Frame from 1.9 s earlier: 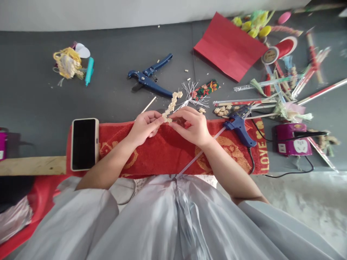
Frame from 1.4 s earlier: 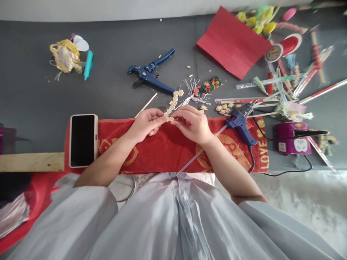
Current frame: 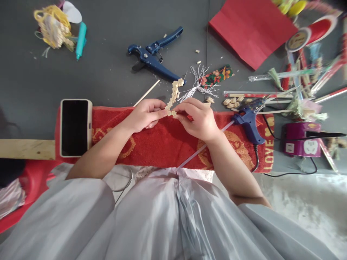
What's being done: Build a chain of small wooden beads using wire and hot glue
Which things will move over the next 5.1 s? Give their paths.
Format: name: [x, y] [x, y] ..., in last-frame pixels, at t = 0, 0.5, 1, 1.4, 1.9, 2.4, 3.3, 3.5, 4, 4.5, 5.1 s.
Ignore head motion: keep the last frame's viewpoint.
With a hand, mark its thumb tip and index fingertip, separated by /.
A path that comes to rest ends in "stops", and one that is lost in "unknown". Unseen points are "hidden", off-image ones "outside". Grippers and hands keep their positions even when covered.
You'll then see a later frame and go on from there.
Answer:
zigzag chain of wooden beads: [174, 95] [174, 96] [173, 95] [174, 94] [175, 98] [177, 100] [183, 108] [183, 108] [183, 107] [183, 106] [184, 101]
small wooden bead cluster: [174, 114] [174, 115] [175, 114] [174, 116] [171, 120] [172, 120] [167, 119] [167, 119] [167, 118] stops
right hand: [176, 113]/[173, 115] [177, 115]/[173, 116] [177, 115]/[172, 116] [176, 114]/[172, 117] [174, 119]/[170, 122] [170, 123]/[170, 122] [165, 120]/[180, 128] [165, 121]/[181, 129] [164, 122]/[181, 129] [165, 122]/[172, 121] [167, 120]/[170, 118]

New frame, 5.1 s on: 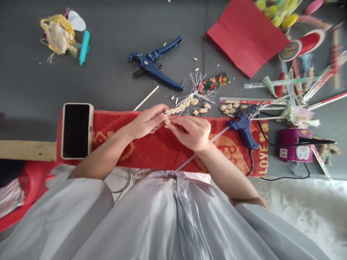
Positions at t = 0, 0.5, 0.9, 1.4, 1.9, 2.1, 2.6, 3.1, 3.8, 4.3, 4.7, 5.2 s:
zigzag chain of wooden beads: [181, 108] [181, 108] [181, 109] [181, 108] [181, 113] [181, 114] [181, 111] [179, 100] [187, 66] [183, 71] [184, 74] [186, 78]
small wooden bead cluster: [168, 122] [168, 121] [168, 122] [168, 121] [166, 123] [166, 122] [166, 120] [167, 118] [178, 92] [177, 92] [176, 95] [176, 97]
left hand: [169, 115]/[168, 118] [170, 114]/[168, 118] [169, 115]/[168, 118] [169, 115]/[167, 117] [171, 115]/[170, 118] [171, 114]/[172, 116] [171, 113]/[175, 115] [168, 112]/[170, 109] [179, 81]/[178, 77] [174, 86]/[171, 84] [176, 87]/[173, 84] [176, 89]/[176, 86]
right hand: [165, 125]/[168, 123] [167, 123]/[169, 122] [167, 123]/[168, 122] [168, 123]/[168, 123] [165, 124]/[168, 125] [164, 123]/[167, 124] [165, 123]/[166, 122] [168, 118]/[167, 118] [180, 94]/[175, 91] [177, 95]/[175, 91] [176, 97]/[173, 95] [175, 98]/[174, 99]

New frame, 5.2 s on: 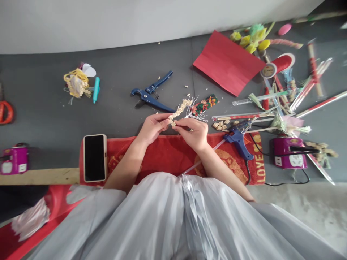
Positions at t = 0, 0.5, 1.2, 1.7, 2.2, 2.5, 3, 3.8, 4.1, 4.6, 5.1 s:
small wooden bead cluster: [173, 124] [173, 122] [174, 122] [173, 123] [172, 123] [172, 123] [173, 123] [176, 123] [185, 120] hidden hidden
left hand: [172, 121]/[173, 115] [171, 119]/[173, 111] [172, 120]/[173, 111] [173, 119]/[172, 113] [173, 118]/[174, 113] [173, 119]/[174, 113] [173, 119]/[174, 113] [169, 117]/[170, 112] [167, 114]/[168, 113] [173, 117]/[172, 115] [175, 120]/[172, 115]
right hand: [173, 125]/[172, 125] [174, 123]/[173, 124] [174, 123]/[173, 124] [174, 124]/[173, 125] [173, 125]/[174, 125] [174, 125]/[174, 125] [174, 124]/[174, 125] [177, 125]/[176, 123] [181, 123]/[183, 117] [172, 121]/[173, 119] [177, 121]/[175, 123]

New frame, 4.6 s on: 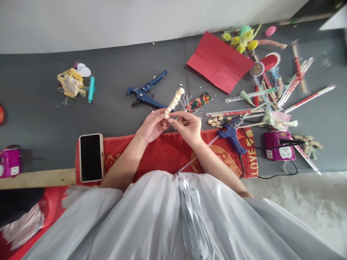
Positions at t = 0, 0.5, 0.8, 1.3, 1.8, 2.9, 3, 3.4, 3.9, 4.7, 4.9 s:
left hand: [168, 114]/[168, 112] [170, 117]/[168, 112] [171, 117]/[167, 112] [169, 116]/[166, 111] [172, 118]/[167, 112] [173, 119]/[167, 115] [173, 119]/[168, 115] [172, 120]/[168, 115] [171, 119]/[167, 113] [172, 121]/[169, 116] [169, 117]/[165, 113]
right hand: [167, 118]/[168, 117] [173, 118]/[170, 120] [173, 118]/[172, 121] [174, 117]/[173, 119] [173, 119]/[170, 119] [172, 119]/[172, 122] [173, 119]/[172, 122] [174, 120]/[173, 123] [174, 119]/[171, 120] [174, 124]/[173, 125] [173, 127]/[173, 128]

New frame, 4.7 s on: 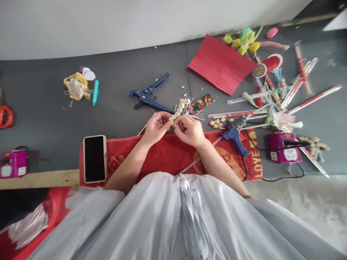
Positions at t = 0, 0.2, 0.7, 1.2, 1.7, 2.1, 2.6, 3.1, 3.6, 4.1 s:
zigzag chain of wooden beads: [179, 110] [174, 106] [171, 104] [176, 107] [181, 118] [179, 122] [177, 124] [176, 124] [175, 121] [178, 120]
left hand: [174, 123]/[171, 118] [171, 119]/[167, 115] [170, 118]/[165, 114] [174, 121]/[168, 117] [171, 123]/[172, 118] [171, 124]/[174, 120] [169, 126]/[173, 121] [168, 127]/[173, 121] [167, 125]/[170, 121] [168, 126]/[170, 121]
right hand: [176, 126]/[175, 127] [175, 129]/[175, 129] [173, 124]/[174, 126] [175, 128]/[172, 127] [177, 126]/[183, 129] [179, 123]/[180, 122] [178, 125]/[177, 123] [178, 124]/[177, 123] [180, 123]/[181, 122] [173, 132]/[177, 132]

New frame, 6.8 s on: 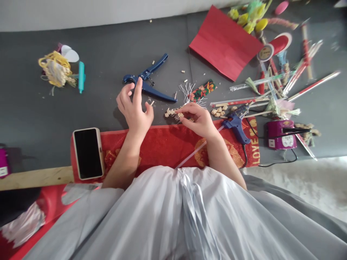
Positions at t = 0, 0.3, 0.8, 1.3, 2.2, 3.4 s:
small wooden bead cluster: [181, 116] [178, 115] [177, 117] [176, 117] [174, 123] [170, 118]
left hand: [148, 103]/[143, 85] [165, 112]/[169, 106] [174, 117]/[174, 116] [164, 117]/[168, 111] [165, 116]/[170, 110] [167, 115]/[170, 112]
right hand: [179, 118]/[174, 113] [177, 118]/[174, 110] [174, 119]/[177, 110] [176, 121]/[175, 114] [176, 126]/[173, 125] [172, 120]/[171, 120]

